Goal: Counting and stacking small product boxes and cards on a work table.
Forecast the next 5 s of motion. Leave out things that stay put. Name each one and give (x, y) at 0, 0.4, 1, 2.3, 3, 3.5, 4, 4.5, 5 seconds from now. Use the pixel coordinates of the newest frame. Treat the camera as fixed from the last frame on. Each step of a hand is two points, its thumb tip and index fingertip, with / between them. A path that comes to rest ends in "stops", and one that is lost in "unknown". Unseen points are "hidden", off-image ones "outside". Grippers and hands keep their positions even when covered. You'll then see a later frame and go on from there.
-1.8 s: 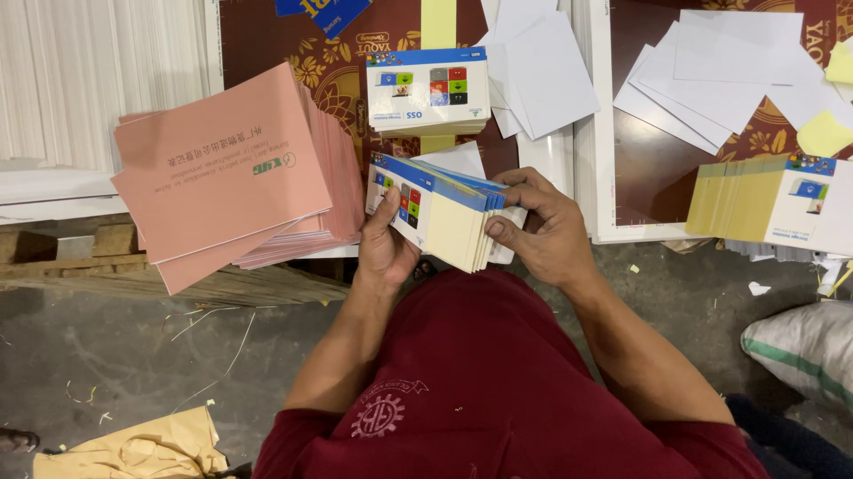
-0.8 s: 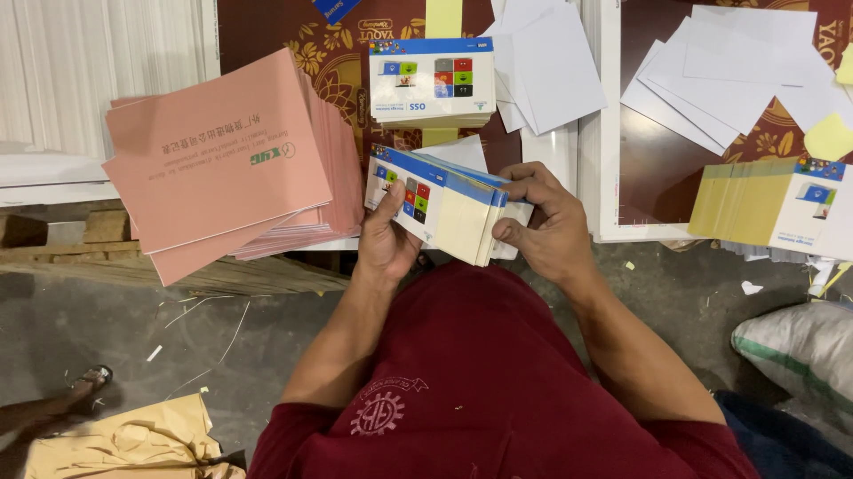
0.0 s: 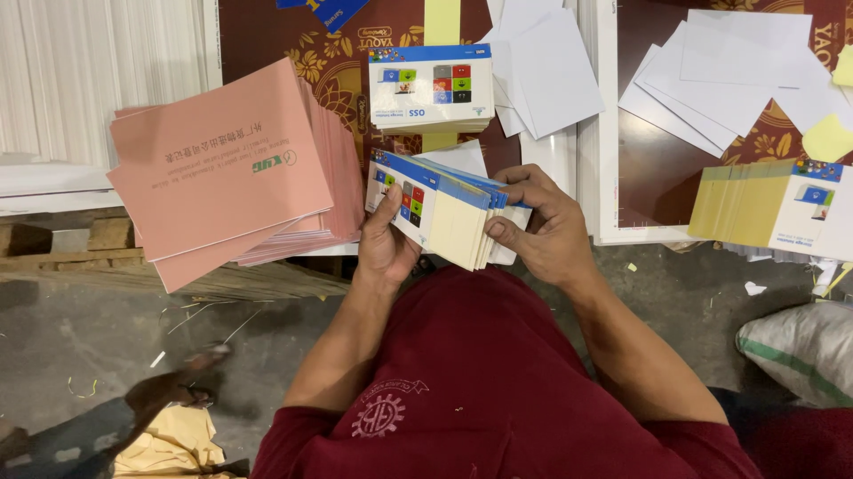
bundle of white and blue printed cards: (441, 208) (441, 208) (441, 208) (442, 210) (442, 211) (443, 210) (446, 210) (444, 212) (431, 179)
left hand: (395, 189)/(411, 172) (397, 189)/(412, 171) (396, 189)/(411, 172) (398, 190)/(409, 171) (396, 189)/(412, 174) (396, 188)/(410, 169) (395, 188)/(411, 167) (392, 188)/(414, 170) (381, 156)/(396, 134)
right hand: (486, 231)/(489, 206) (484, 230)/(488, 206) (501, 214)/(497, 186) (479, 241)/(486, 206) (478, 233)/(485, 208) (478, 232)/(486, 209) (472, 230)/(485, 212) (467, 230)/(483, 211) (476, 195)/(488, 163)

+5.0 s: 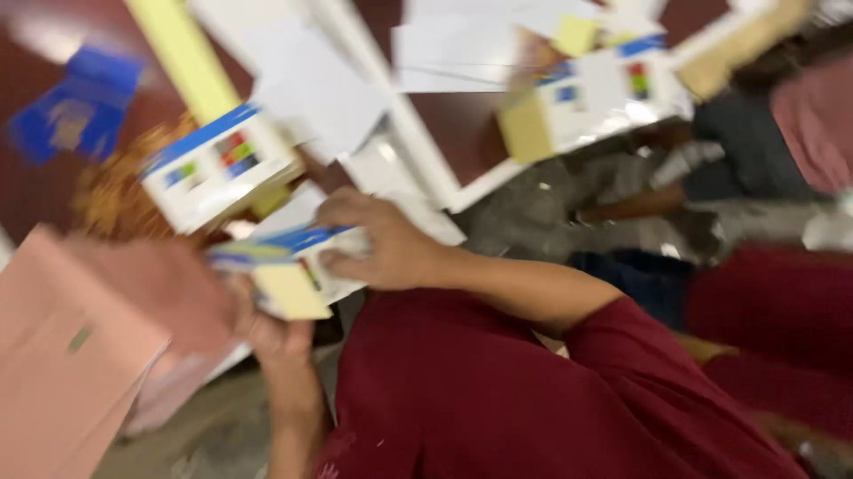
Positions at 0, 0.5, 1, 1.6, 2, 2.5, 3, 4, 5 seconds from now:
bundle of white and blue printed cards: (291, 270) (288, 270) (299, 296) (309, 290) (312, 290) stops
left hand: (239, 278)/(246, 248) (242, 287)/(248, 251) (268, 295)/(271, 271) (274, 291)/(279, 266) (275, 293)/(281, 266) stops
right hand: (328, 264)/(316, 233) (355, 266)/(337, 257) (341, 293)/(330, 277) (346, 303)/(337, 273) (342, 304)/(333, 276) (343, 304)/(334, 277) (346, 296)/(342, 276) (353, 304)/(344, 264) (349, 297)/(343, 270)

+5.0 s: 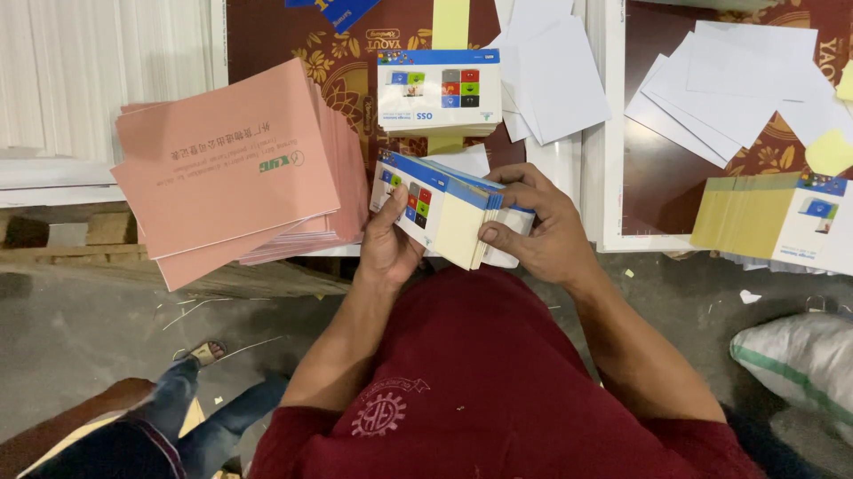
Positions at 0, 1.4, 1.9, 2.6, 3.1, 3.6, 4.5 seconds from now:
right hand: (478, 238)/(482, 212) (478, 240)/(492, 215) (478, 239)/(490, 221) (476, 236)/(494, 223) (480, 235)/(494, 224) (494, 228)/(485, 212) (479, 242)/(482, 220)

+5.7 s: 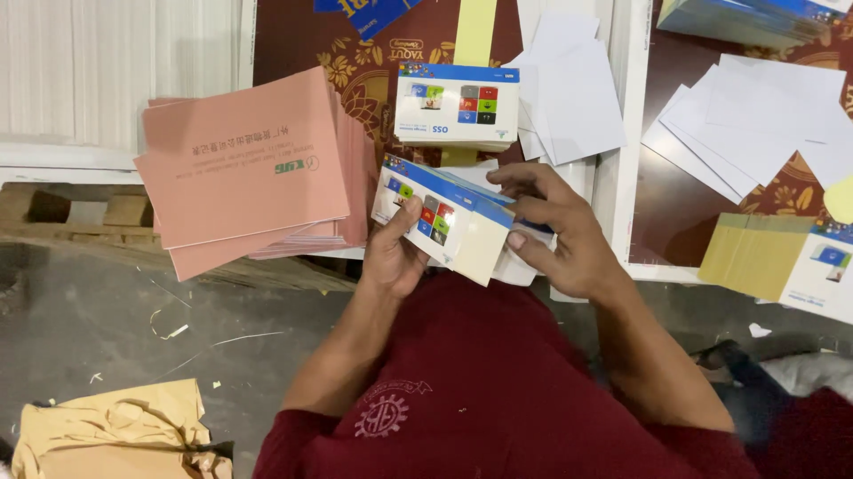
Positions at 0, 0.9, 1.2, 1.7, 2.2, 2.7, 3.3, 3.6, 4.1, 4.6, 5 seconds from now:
bundle of white and blue printed cards: (450, 220) (470, 203) (467, 202) (468, 205) (466, 215) (467, 220) (468, 222) (466, 221) (466, 216) (471, 218) (476, 220)
left hand: (413, 201)/(425, 183) (426, 186)/(443, 174) (424, 184)/(443, 171) (425, 186)/(444, 173) (423, 193)/(437, 178) (421, 197)/(436, 181) (422, 197)/(442, 182) (421, 198)/(437, 180) (429, 197)/(438, 178) (434, 196)/(451, 183) (433, 194)/(453, 183)
right hand: (510, 236)/(502, 220) (512, 220)/(506, 201) (507, 218)/(502, 197) (506, 221)/(502, 208) (502, 228)/(498, 215) (501, 231)/(500, 223) (499, 233)/(495, 225) (506, 226)/(506, 202) (513, 241)/(508, 221) (510, 242)/(516, 223) (503, 243)/(515, 226)

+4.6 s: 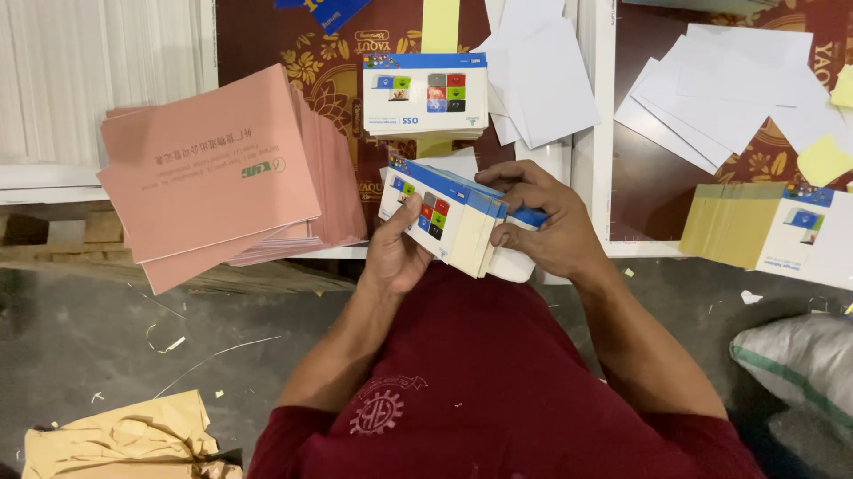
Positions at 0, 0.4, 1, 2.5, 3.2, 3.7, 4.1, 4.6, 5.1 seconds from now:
right hand: (489, 241)/(495, 221) (482, 243)/(494, 224) (460, 243)/(486, 226) (462, 242)/(484, 230) (463, 240)/(484, 230) (475, 230)/(486, 193) (497, 243)/(493, 218) (482, 251)/(497, 223) (479, 245)/(489, 223)

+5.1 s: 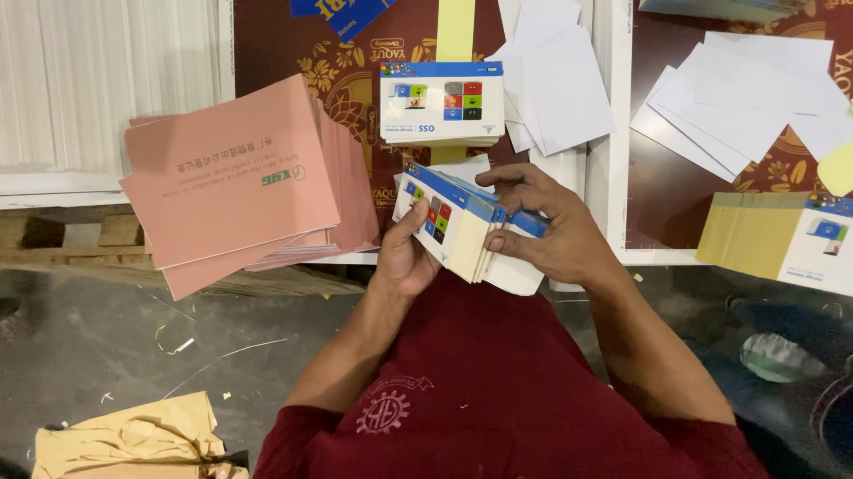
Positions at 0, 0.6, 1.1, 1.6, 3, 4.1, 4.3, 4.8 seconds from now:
bundle of white and blue printed cards: (464, 226) (464, 227) (464, 226) (446, 214) (493, 216) (474, 248) (481, 264) (484, 285)
left hand: (422, 202)/(443, 186) (421, 201)/(444, 187) (420, 199)/(444, 185) (369, 188)/(395, 153) (440, 188)/(449, 162) (433, 225)/(450, 206) (437, 240)/(452, 222) (437, 260)/(450, 243)
right hand: (484, 248)/(494, 225) (486, 244)/(491, 226) (486, 243)/(491, 225) (510, 242)/(520, 209) (668, 256)/(554, 219) (526, 286)/(522, 253) (536, 298)/(530, 268) (531, 311)/(527, 292)

